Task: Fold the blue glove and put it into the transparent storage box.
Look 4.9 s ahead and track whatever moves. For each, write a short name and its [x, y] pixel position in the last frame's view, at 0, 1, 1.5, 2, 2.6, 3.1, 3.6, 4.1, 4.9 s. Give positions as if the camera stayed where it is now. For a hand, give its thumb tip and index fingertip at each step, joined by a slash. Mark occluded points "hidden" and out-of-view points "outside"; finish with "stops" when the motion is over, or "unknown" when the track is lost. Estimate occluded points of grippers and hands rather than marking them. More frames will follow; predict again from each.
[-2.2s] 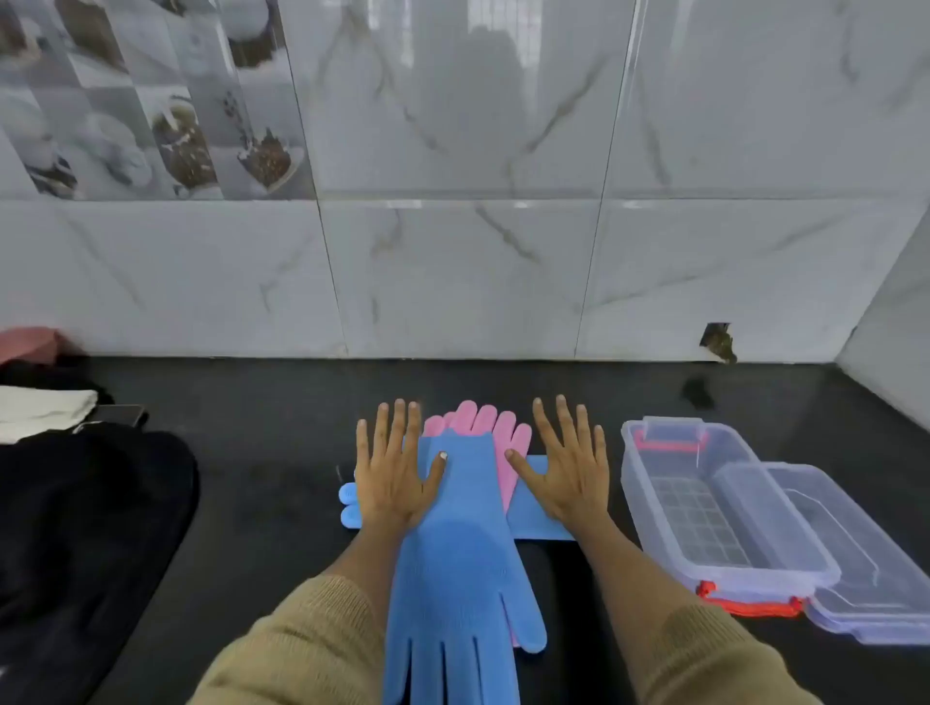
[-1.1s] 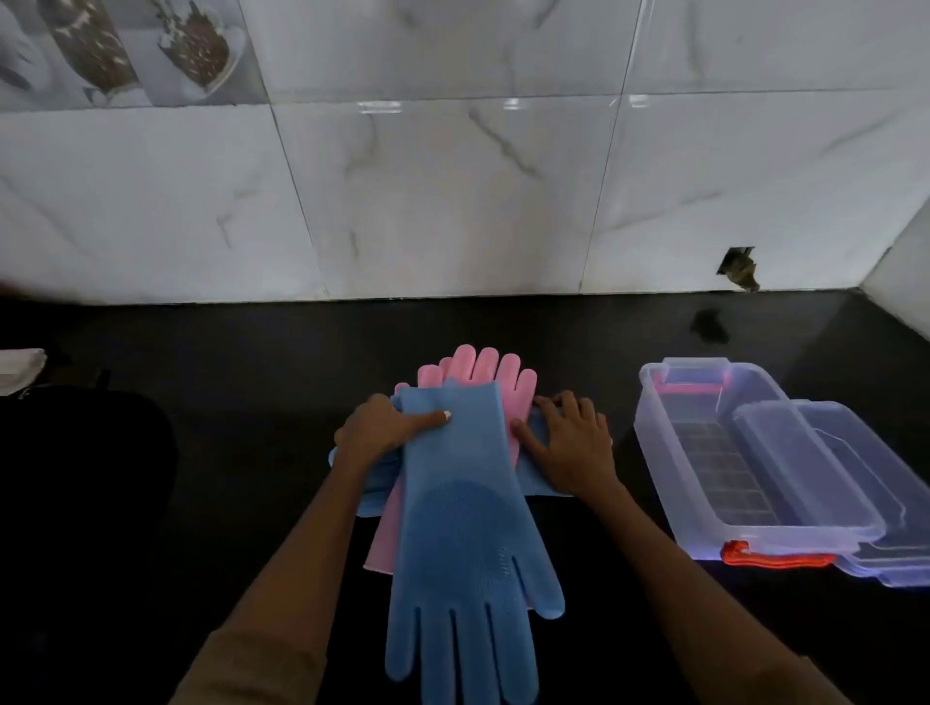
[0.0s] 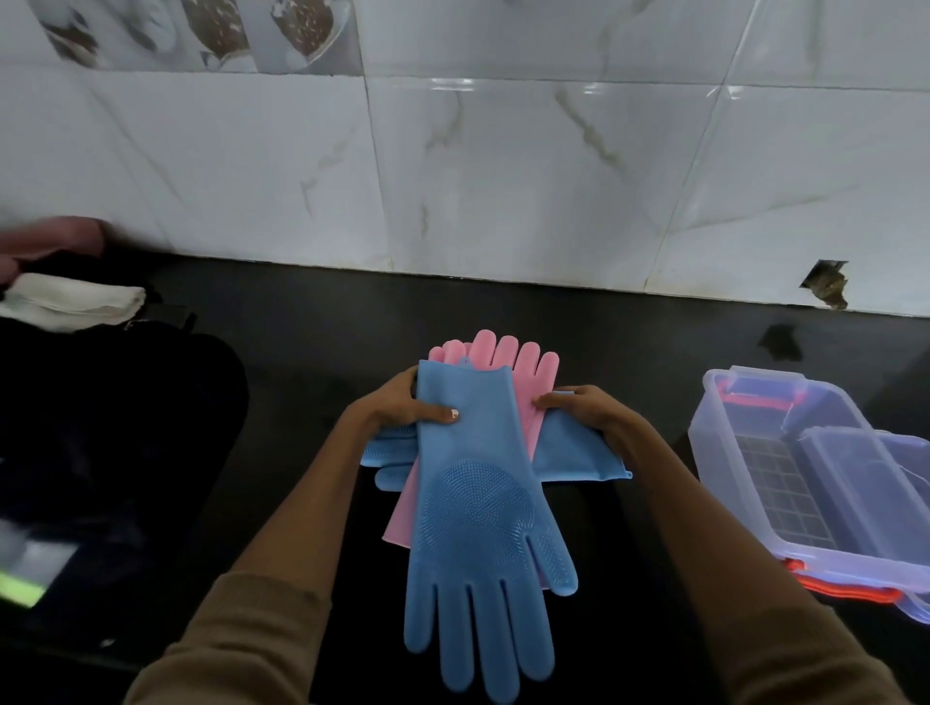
blue silicone glove: [477, 501] [305, 518] [306, 528] [396, 516] [511, 495] [558, 502] [605, 530] [673, 543] [691, 525]
blue silicone glove: [545, 451] [394, 456] [250, 457] stops
pink silicone glove: [526, 414] [369, 411] [311, 467] stops
left hand: [461, 414]/[448, 377] [293, 423]/[253, 402] [266, 435]/[249, 431] [404, 401]/[410, 399] [554, 408]/[556, 399] [530, 457]/[514, 445] [569, 471]/[558, 453] [622, 473]/[628, 442] [612, 447]/[618, 416]
right hand: [532, 401]/[535, 409] [378, 398]/[408, 384] [356, 424]/[366, 404] [466, 421]/[492, 397] [554, 425]/[557, 411] [556, 436]/[560, 421] [581, 427]/[585, 436] [678, 441]/[685, 450] [681, 417]/[693, 421]

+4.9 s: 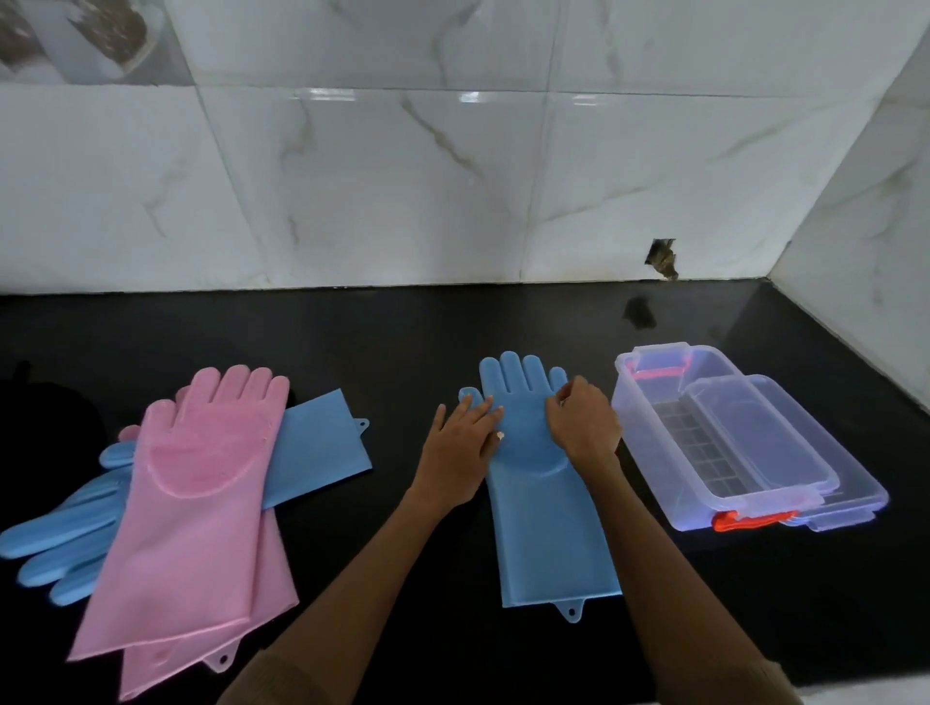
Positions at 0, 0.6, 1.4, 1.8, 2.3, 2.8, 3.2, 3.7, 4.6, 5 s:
blue silicone glove: [283, 458] [282, 460] [267, 466] [324, 452] [373, 468] [362, 461] [403, 458] [395, 489] [413, 496] [418, 494]
pink silicone glove: [193, 509] [191, 507] [174, 525] [208, 498] [227, 501] [197, 513] [158, 578] [216, 566] stops
left hand: [496, 429]/[499, 401] [267, 465]/[235, 438] [235, 474]/[215, 430] [233, 475]/[201, 428] [297, 476]/[271, 442] [233, 463]/[234, 414] [194, 501]/[170, 424] [346, 466]/[338, 472] [356, 460]/[349, 453] [435, 437]/[437, 436]
right hand: [552, 392]/[564, 394] [336, 414]/[341, 415] [277, 400]/[296, 397] [372, 377]/[379, 395] [346, 413]/[360, 426] [335, 410]/[348, 407] [426, 408]/[423, 416] [441, 461]/[448, 467] [461, 455]/[469, 469] [547, 420]/[554, 422]

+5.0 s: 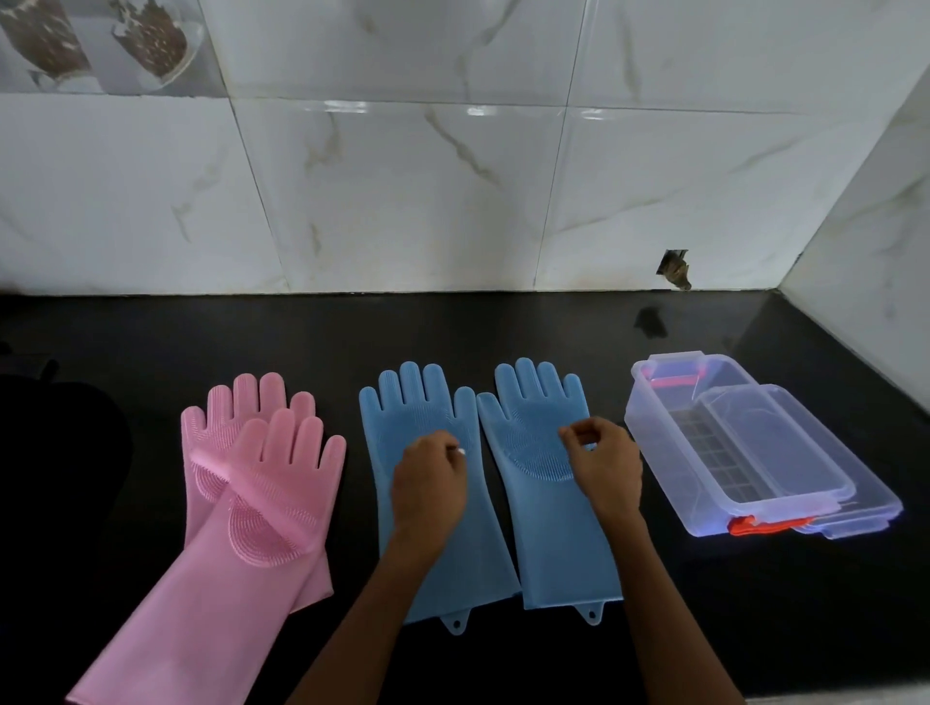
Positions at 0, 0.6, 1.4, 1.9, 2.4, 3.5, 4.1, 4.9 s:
blue silicone glove: [549, 487] [570, 482] [453, 486] [438, 495] [434, 498] [441, 525] [443, 527] [431, 446]
blue silicone glove: [443, 501] [443, 501] [443, 501] [438, 504] [432, 506] hidden [442, 528] [433, 447]
left hand: [455, 440]/[456, 440] [523, 458]/[506, 436] [418, 454]/[391, 411] [387, 471]/[370, 457] [386, 468]/[371, 475] [393, 505]/[378, 513] [352, 579]/[394, 547] [391, 444]/[379, 458]
right hand: [564, 426]/[570, 428] [580, 426]/[589, 424] [466, 421]/[467, 405] [473, 456]/[484, 444] [468, 451]/[481, 445] [489, 504]/[503, 504] [510, 539]/[481, 525] [478, 445]/[493, 461]

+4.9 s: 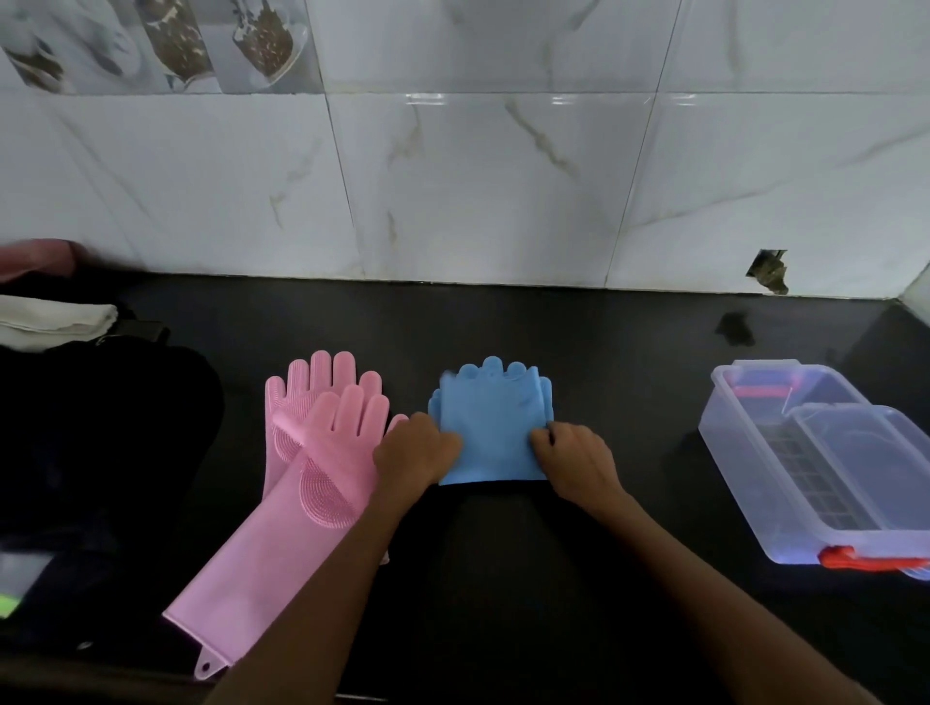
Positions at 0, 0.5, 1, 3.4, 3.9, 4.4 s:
blue silicone glove: [493, 429] [494, 424] [491, 424] [839, 449] [820, 462] [803, 475]
blue silicone glove: [493, 433] [494, 428] [491, 429] [829, 454] [811, 466] [794, 477]
left hand: [450, 428]/[438, 440] [449, 430]/[431, 443] [453, 414]/[434, 425] [787, 448]/[810, 361] unknown
right hand: [537, 438]/[551, 456] [540, 423]/[547, 438] [531, 413]/[538, 418] [850, 424]/[860, 365] unknown

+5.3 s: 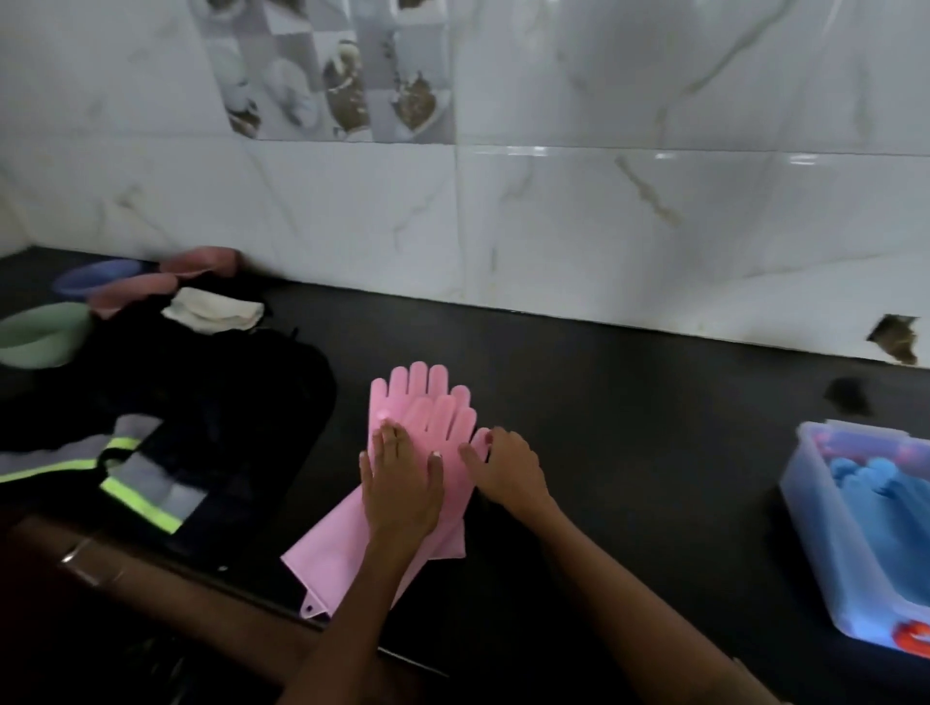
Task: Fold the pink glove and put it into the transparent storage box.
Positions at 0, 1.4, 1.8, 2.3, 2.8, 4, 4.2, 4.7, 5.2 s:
pink silicone glove: [392, 509] [674, 539] [670, 539] [681, 532] [696, 532] [696, 532] [701, 532] [662, 514] [684, 485]
pink silicone glove: [400, 414] [400, 414] [400, 414] [400, 414] [457, 483] [505, 512] [509, 514] [508, 513] [527, 508]
left hand: [430, 449]/[392, 422] [613, 487]/[602, 494] [628, 441]/[614, 444] [623, 442]/[610, 444] [430, 451]/[392, 450] [478, 465]/[465, 446] [494, 458]/[470, 449] [483, 467]/[462, 458] [519, 449]/[507, 425]
right hand: [464, 443]/[481, 448] [734, 454]/[746, 461] [668, 414]/[669, 423] [645, 413]/[647, 415] [499, 420]/[506, 429] [592, 467]/[592, 472] [621, 481]/[630, 480] [589, 474]/[586, 476] [560, 440]/[552, 447]

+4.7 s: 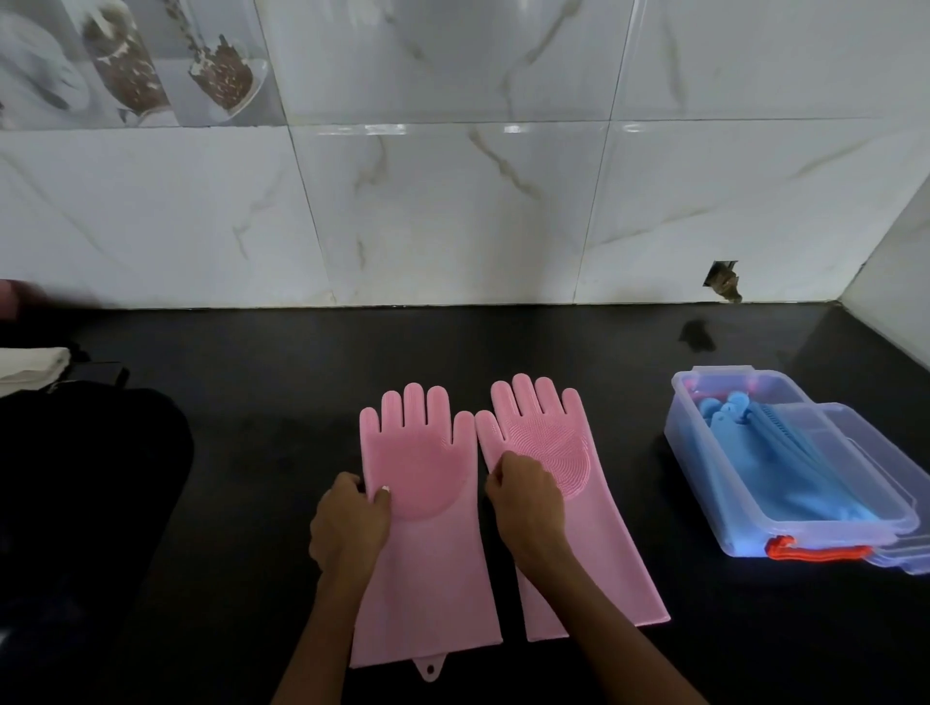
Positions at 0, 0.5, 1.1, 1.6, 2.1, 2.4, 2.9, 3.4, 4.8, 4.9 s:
pink silicone glove: [570, 506] [587, 512] [587, 512] [587, 512] [623, 525] [627, 525] [624, 545] [584, 540] [504, 522] [505, 517]
pink silicone glove: [424, 523] [444, 513] [556, 509] [551, 509] [549, 510] [548, 504] [551, 503] [548, 500] [501, 522] [501, 522]
left hand: [386, 490]/[361, 484] [421, 461]/[404, 436] [529, 474]/[498, 430] [517, 471]/[495, 457] [508, 483]/[498, 493] [502, 475]/[497, 493] [508, 473]/[494, 487] [452, 531]/[491, 501] [531, 411]/[506, 406] [535, 410]/[508, 405]
right hand: [496, 467]/[494, 469] [462, 440]/[455, 448] [596, 456]/[589, 447] [598, 477]/[599, 481] [598, 488]/[603, 491] [597, 485]/[606, 491] [599, 482]/[606, 490] [605, 514]/[581, 489] [564, 552]/[536, 532] [581, 564]/[541, 533]

